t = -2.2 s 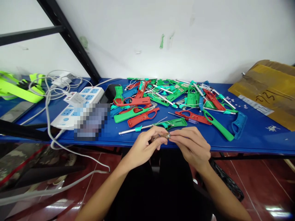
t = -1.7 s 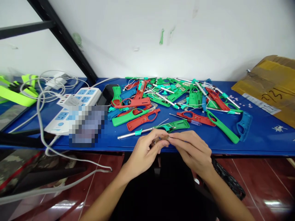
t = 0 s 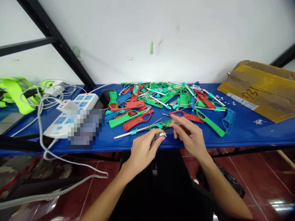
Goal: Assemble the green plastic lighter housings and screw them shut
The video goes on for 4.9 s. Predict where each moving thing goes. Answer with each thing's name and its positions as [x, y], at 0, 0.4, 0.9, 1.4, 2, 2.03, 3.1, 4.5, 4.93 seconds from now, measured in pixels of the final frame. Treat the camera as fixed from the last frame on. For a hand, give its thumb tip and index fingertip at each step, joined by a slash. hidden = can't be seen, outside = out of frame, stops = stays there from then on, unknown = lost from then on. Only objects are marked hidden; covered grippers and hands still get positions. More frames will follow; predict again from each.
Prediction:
small clear gas tank with valve: [159, 135] [160, 136] [158, 134] [159, 135] [159, 136] [159, 136] [160, 136] [153, 126] [200, 116]
left hand: [162, 137]/[163, 134] [164, 137]/[167, 134] [161, 136]/[164, 131] [161, 136]/[165, 133] [161, 138]/[168, 132] [161, 138]/[168, 132] [159, 138]/[167, 130] [155, 129]/[154, 123] [181, 135]/[187, 118]
right hand: [173, 127]/[167, 121] [165, 127]/[164, 128] [164, 128]/[165, 129] [165, 131]/[165, 133] [165, 134]/[166, 139] [165, 134]/[166, 139] [165, 135]/[163, 139] [161, 132]/[154, 127] [194, 121]/[192, 116]

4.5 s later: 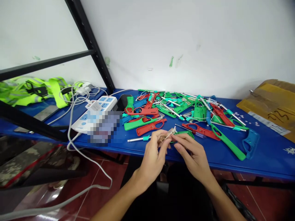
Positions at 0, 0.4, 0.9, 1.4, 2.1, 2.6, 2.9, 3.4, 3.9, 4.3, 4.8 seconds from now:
small clear gas tank with valve: [167, 135] [218, 133] [195, 130] [187, 136] [185, 137] [185, 137] [185, 136] [180, 139] [180, 141] [182, 139] [179, 137]
green lighter body with metal tube: [179, 134] [179, 134] [179, 134] [179, 134] [179, 134] [180, 141] [180, 143] [172, 143] [174, 142] [174, 140] [172, 136]
left hand: [168, 139]/[168, 132] [196, 150]/[205, 134] [177, 148]/[175, 135] [173, 145]/[175, 140] [175, 148]/[175, 136] [174, 148]/[172, 140] [174, 135]/[172, 136] [169, 139]/[168, 139] [171, 135]/[168, 137] [168, 137]/[168, 138] [166, 136]/[171, 137]
right hand: [175, 144]/[168, 137] [211, 138]/[209, 132] [197, 134]/[191, 124] [190, 140]/[184, 133] [187, 141]/[182, 136] [189, 140]/[182, 134] [189, 141]/[182, 136] [184, 141]/[179, 137] [181, 145]/[177, 139] [183, 143]/[179, 137] [180, 140]/[176, 136]

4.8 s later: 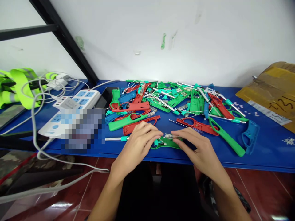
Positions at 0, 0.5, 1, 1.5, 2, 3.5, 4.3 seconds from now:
small clear gas tank with valve: [173, 136] [173, 137] [173, 137] [173, 137] [173, 138] [170, 138] [167, 140]
left hand: [159, 136]/[164, 136] [159, 136]/[164, 137] [159, 136]/[164, 137] [159, 136]/[164, 138] [159, 136]/[163, 138] [162, 138]/[163, 138] [161, 138]/[161, 143]
right hand: [175, 140]/[170, 135] [175, 141]/[170, 135] [175, 141]/[170, 136] [175, 141]/[170, 136] [174, 142]/[169, 136] [174, 142]/[167, 136] [172, 146]/[166, 140]

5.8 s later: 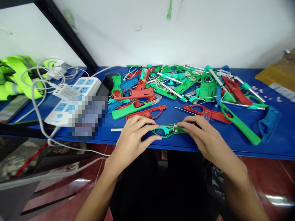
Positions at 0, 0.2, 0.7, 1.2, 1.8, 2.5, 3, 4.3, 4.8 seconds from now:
green lighter body with metal tube: [168, 130] [168, 130] [168, 131] [169, 129] [169, 129] [161, 129] stops
left hand: [161, 137]/[160, 128] [161, 138]/[161, 129] [161, 137]/[161, 129] [161, 136]/[160, 127] [160, 136]/[160, 126] [145, 129]/[149, 125] [147, 129]/[149, 129] [143, 131]/[152, 126] [151, 133]/[158, 126]
right hand: [188, 130]/[177, 124] [188, 130]/[176, 125] [186, 129]/[174, 126] [183, 133]/[174, 123] [189, 137]/[179, 125] [173, 136]/[158, 128] [173, 136]/[159, 129] [173, 136]/[159, 129] [175, 136]/[157, 132]

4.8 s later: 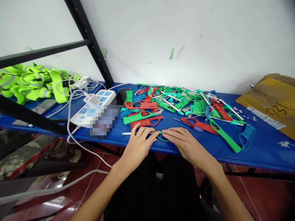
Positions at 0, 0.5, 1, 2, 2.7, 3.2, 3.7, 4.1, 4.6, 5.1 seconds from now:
green lighter body with metal tube: [162, 135] [165, 135] [165, 135] [169, 134] [169, 135] [169, 135] [169, 135] [170, 135] [169, 136] [168, 136]
green housing cover: [136, 117] [136, 117] [136, 117] [136, 117] [137, 116] [134, 112] [169, 134] [178, 125] [173, 133] [173, 134]
left hand: [155, 137]/[160, 132] [156, 136]/[160, 133] [158, 138]/[160, 133] [157, 137]/[158, 130] [136, 119]/[136, 114] [134, 116]/[133, 113] [177, 144]/[174, 146] [159, 132]/[159, 117] [162, 139]/[164, 130] [162, 139]/[162, 131]
right hand: [173, 141]/[159, 136] [170, 140]/[163, 133] [171, 139]/[164, 133] [187, 144]/[187, 129] [208, 150]/[204, 143] [221, 147]/[224, 138] [172, 151]/[174, 128] [183, 135]/[181, 123] [183, 137]/[178, 127] [181, 137]/[175, 130]

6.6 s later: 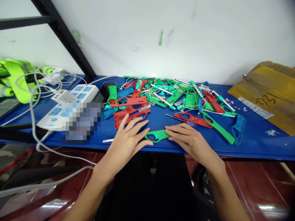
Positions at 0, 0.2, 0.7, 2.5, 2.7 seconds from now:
green lighter body with metal tube: [158, 136] [159, 136] [161, 129] [160, 145] [154, 149]
green housing cover: [160, 134] [162, 135] [167, 132] [164, 158] [157, 157]
left hand: [153, 143]/[152, 131] [153, 143]/[154, 132] [151, 137]/[141, 113] [157, 158]/[163, 148] [151, 155]/[153, 146]
right hand: [171, 138]/[162, 133] [170, 144]/[164, 134] [172, 140]/[165, 134] [166, 153]/[152, 153] [157, 170]/[155, 151]

